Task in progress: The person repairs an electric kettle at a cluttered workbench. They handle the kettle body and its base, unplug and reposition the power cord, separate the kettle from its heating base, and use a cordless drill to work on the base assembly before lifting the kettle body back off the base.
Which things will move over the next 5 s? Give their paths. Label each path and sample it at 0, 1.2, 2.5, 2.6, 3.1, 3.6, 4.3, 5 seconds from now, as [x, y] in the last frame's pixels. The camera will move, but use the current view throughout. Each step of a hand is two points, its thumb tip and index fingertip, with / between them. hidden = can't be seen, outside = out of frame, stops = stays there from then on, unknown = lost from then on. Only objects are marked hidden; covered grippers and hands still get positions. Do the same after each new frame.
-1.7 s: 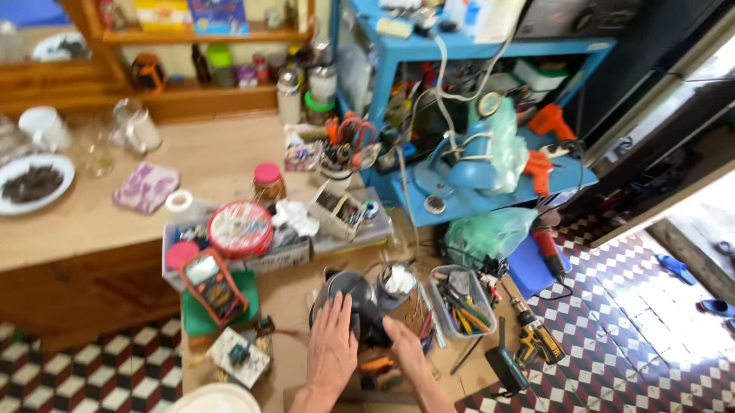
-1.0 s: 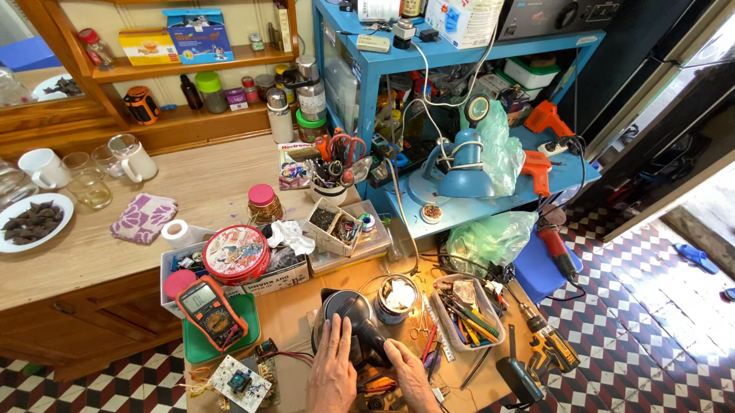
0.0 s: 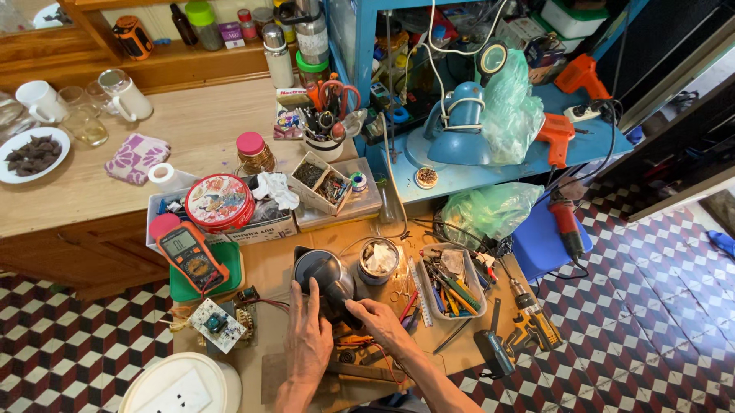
left hand: [321, 318]/[310, 280] [268, 372]/[267, 354] [296, 392]/[299, 376] [298, 389]/[300, 373] [306, 358]/[297, 323] [329, 344]/[318, 293] [329, 335]/[313, 288] [345, 308]/[297, 274]
right hand: [350, 302]/[349, 315] [350, 293]/[347, 296] [359, 288]/[355, 290] [360, 287]/[357, 291] [369, 300]/[362, 302] [366, 307]/[358, 307] [363, 311]/[356, 308] [349, 333]/[351, 314]

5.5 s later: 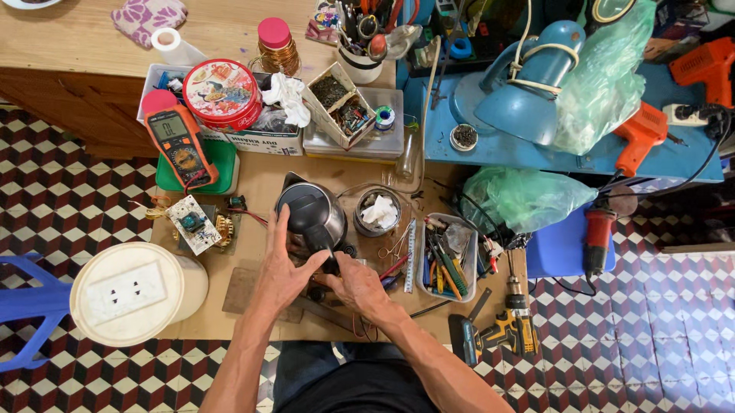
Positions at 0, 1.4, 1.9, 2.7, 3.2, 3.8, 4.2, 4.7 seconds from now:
steel electric kettle with black lid and handle: [310, 217] [308, 214] [307, 214] [306, 213] [306, 207] [307, 189] [293, 150] [262, 164]
left hand: [326, 255]/[282, 205] [327, 253]/[281, 201] [327, 254]/[281, 197] [319, 246]/[277, 198] [317, 240]/[279, 197] [258, 246]/[250, 235] [291, 223]/[281, 201] [284, 259]/[277, 237]
right hand: [326, 279]/[335, 260] [323, 274]/[334, 256] [324, 270]/[331, 256] [319, 272]/[332, 251] [317, 271]/[325, 257] [326, 241]/[331, 231] [326, 203]/[334, 193] [287, 204]/[291, 193]

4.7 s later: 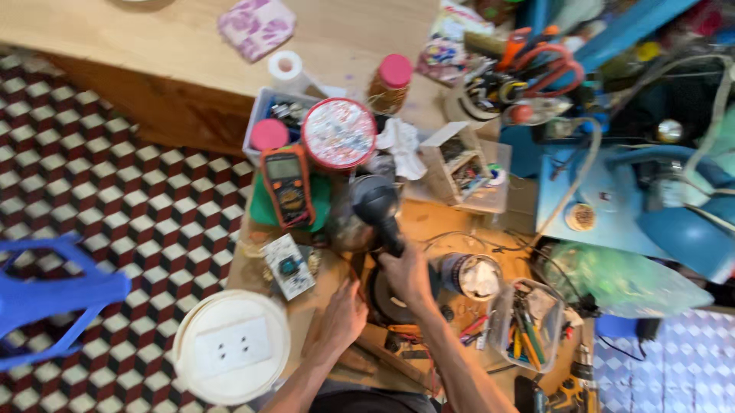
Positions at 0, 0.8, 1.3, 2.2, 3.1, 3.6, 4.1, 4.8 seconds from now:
grey kettle power cord with plug: [588, 124] [588, 124] [563, 136] [568, 143] [601, 266] [612, 364] [576, 372] [572, 379]
left hand: [363, 303]/[355, 277] [533, 175]/[526, 149] [534, 148]/[540, 126] [545, 145]/[537, 141] [533, 282]/[555, 264] [556, 354]/[571, 325] [537, 351]/[544, 346] [512, 321]/[518, 323]
right hand: [385, 257]/[388, 244] [571, 217]/[568, 207] [564, 166]/[580, 138] [555, 169]/[571, 143] [572, 264]/[544, 252] [585, 369]/[568, 338] [551, 372]/[537, 345] [536, 377]/[553, 353]

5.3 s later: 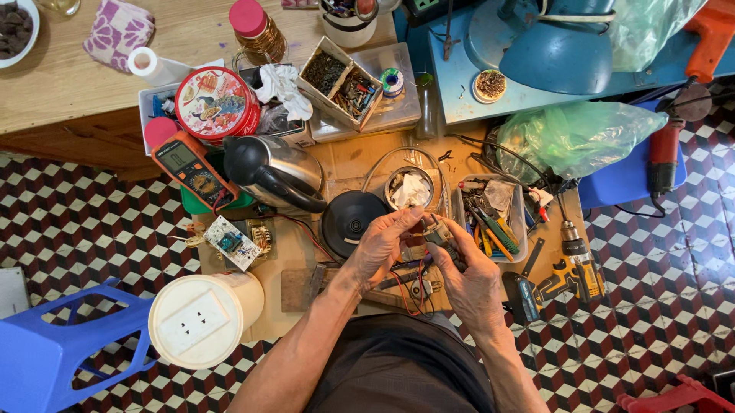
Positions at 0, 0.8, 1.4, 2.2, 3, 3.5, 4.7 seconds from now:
grey kettle power cord with plug: [436, 231] [415, 238] [410, 236] [412, 233] [413, 181] outside outside
left hand: [413, 211]/[430, 224] [397, 219]/[405, 225] [394, 215]/[399, 226] [397, 212]/[404, 227] [408, 178]/[423, 183] [373, 156]/[377, 158] [393, 191]/[391, 188]
right hand: [433, 250]/[444, 220] [414, 255]/[422, 224] [410, 256]/[416, 225] [413, 254]/[417, 223] [416, 195]/[429, 164] outside outside

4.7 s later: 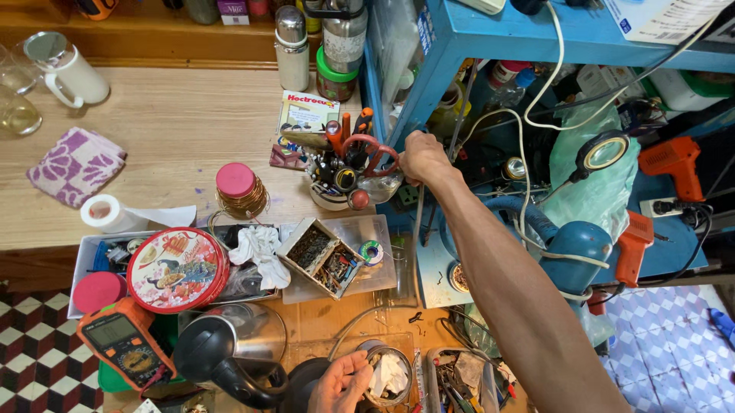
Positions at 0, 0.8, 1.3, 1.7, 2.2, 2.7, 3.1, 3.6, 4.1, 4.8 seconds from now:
grey kettle power cord with plug: [411, 164] [420, 173] [420, 162] [420, 162] [417, 163] [419, 162] [420, 167] [416, 188] [415, 186] [422, 187]
left hand: [364, 367]/[359, 355] [402, 332]/[395, 320] [375, 330]/[373, 320] [380, 327]/[377, 318] [388, 330]/[385, 321] [381, 338]/[377, 329] [406, 235]/[399, 205] [408, 250]/[398, 218] [390, 309]/[378, 280] [384, 323]/[370, 298]
right hand: [406, 167]/[416, 166] [409, 162]/[420, 150] [423, 156]/[428, 158] [417, 157]/[422, 157] [413, 162]/[420, 160] [418, 152]/[427, 158] [418, 155]/[426, 161] [420, 186]/[417, 180] [420, 189]/[407, 180] [422, 176]/[433, 187]

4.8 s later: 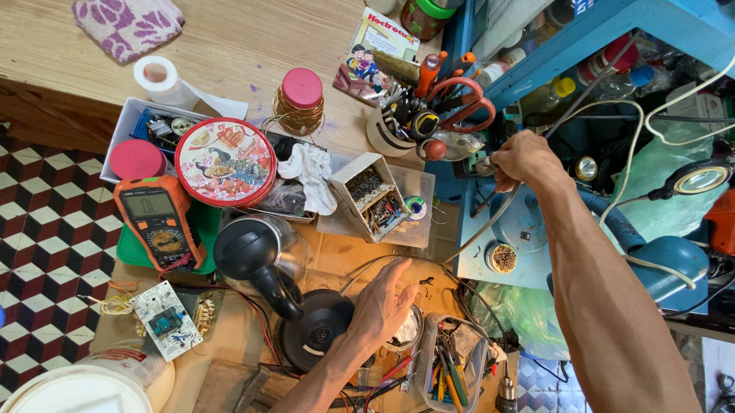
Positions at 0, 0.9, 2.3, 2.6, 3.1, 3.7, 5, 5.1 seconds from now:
steel electric kettle with black lid and handle: [260, 254] [260, 254] [260, 254] [260, 254] [260, 254] [260, 254] [332, 343] [343, 343]
grey kettle power cord with plug: [488, 165] [486, 163] [485, 162] [480, 164] [478, 165] [460, 324] stops
left hand: [416, 287]/[406, 260] [427, 318]/[420, 286] [376, 361]/[377, 338] [374, 360]/[374, 338] [373, 356]/[376, 335] [265, 386]/[261, 375] outside outside
right hand: [493, 154]/[498, 169] [495, 165]/[488, 150] [497, 160]/[492, 148] [492, 159]/[484, 151] [487, 167]/[477, 154] [457, 258]/[457, 251] outside outside/[370, 412]

